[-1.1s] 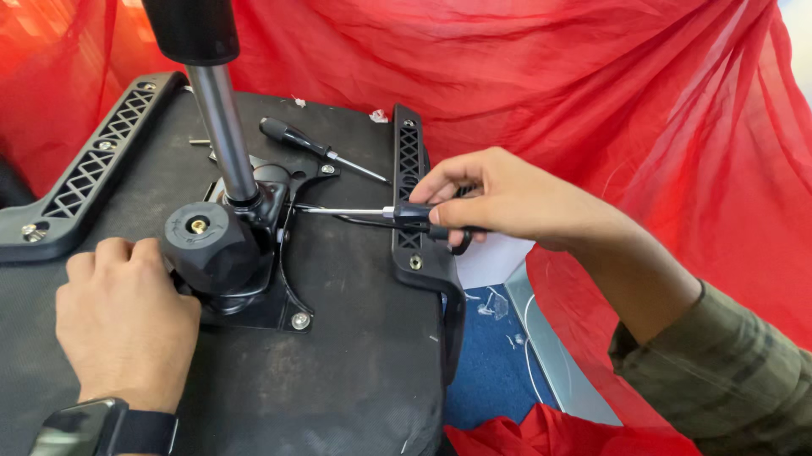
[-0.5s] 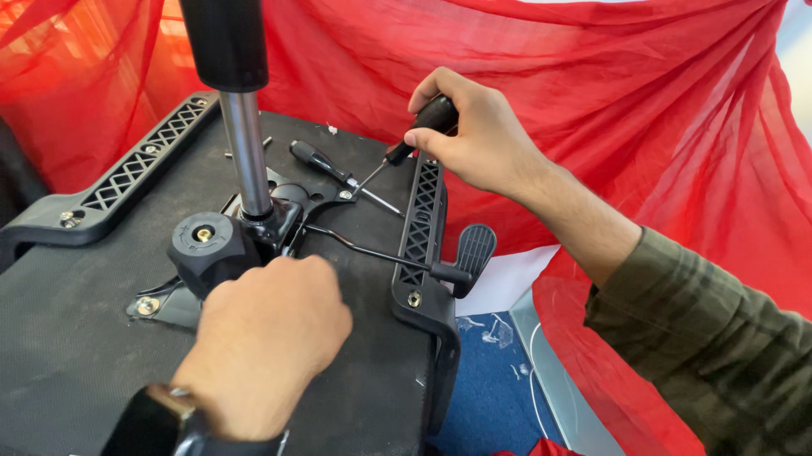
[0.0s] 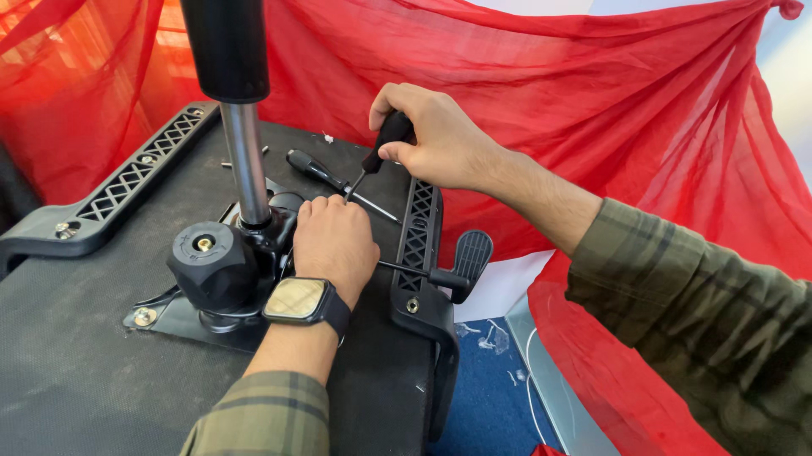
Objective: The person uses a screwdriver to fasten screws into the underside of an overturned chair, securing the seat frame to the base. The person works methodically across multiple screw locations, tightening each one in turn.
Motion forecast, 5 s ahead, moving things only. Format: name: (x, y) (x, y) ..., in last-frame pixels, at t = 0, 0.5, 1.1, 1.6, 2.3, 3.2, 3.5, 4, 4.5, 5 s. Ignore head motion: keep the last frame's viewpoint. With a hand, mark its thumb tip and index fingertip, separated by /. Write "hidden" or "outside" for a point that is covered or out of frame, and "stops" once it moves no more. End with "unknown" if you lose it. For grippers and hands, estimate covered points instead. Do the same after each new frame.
black-handled screwdriver: (378, 155) (369, 152) (371, 147) (368, 145) (365, 147) (351, 142) (358, 143) stops
left hand: (363, 242)/(352, 227) (351, 228)/(345, 227) (350, 228)/(346, 226) (352, 232)/(348, 229) stops
right hand: (386, 156)/(383, 124) (378, 151)/(374, 116) (400, 139)/(375, 122) (378, 141)/(367, 122) (355, 128)/(371, 97) (339, 131)/(338, 99) (348, 111)/(361, 92) (354, 129)/(349, 83) (359, 115)/(384, 90) (358, 128)/(348, 104)

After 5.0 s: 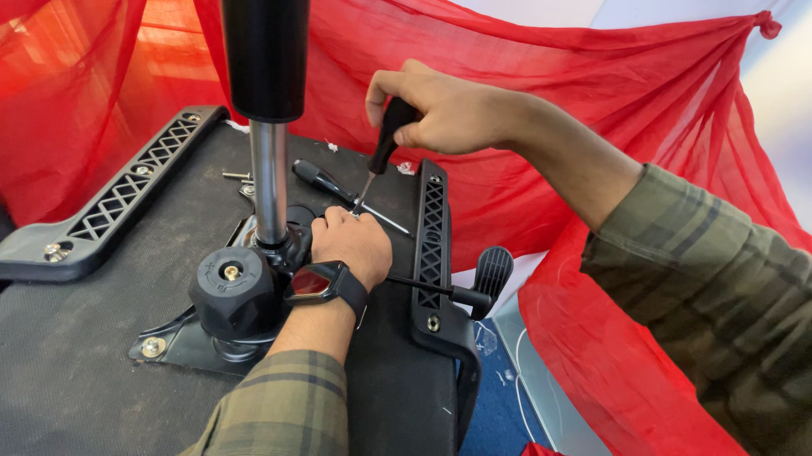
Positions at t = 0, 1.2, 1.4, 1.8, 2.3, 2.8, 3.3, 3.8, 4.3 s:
black-handled screwdriver: (383, 152) (380, 153) (380, 154) (382, 155) (385, 158) (376, 155) (384, 158) (392, 170) (477, 178)
right hand: (386, 140)/(375, 115) (375, 132)/(382, 90) (373, 142)/(362, 119) (382, 148)/(366, 113) (382, 126)/(407, 109) (386, 149)/(370, 106) (383, 140)/(404, 109) (395, 160)/(393, 144) (506, 155)/(508, 142)

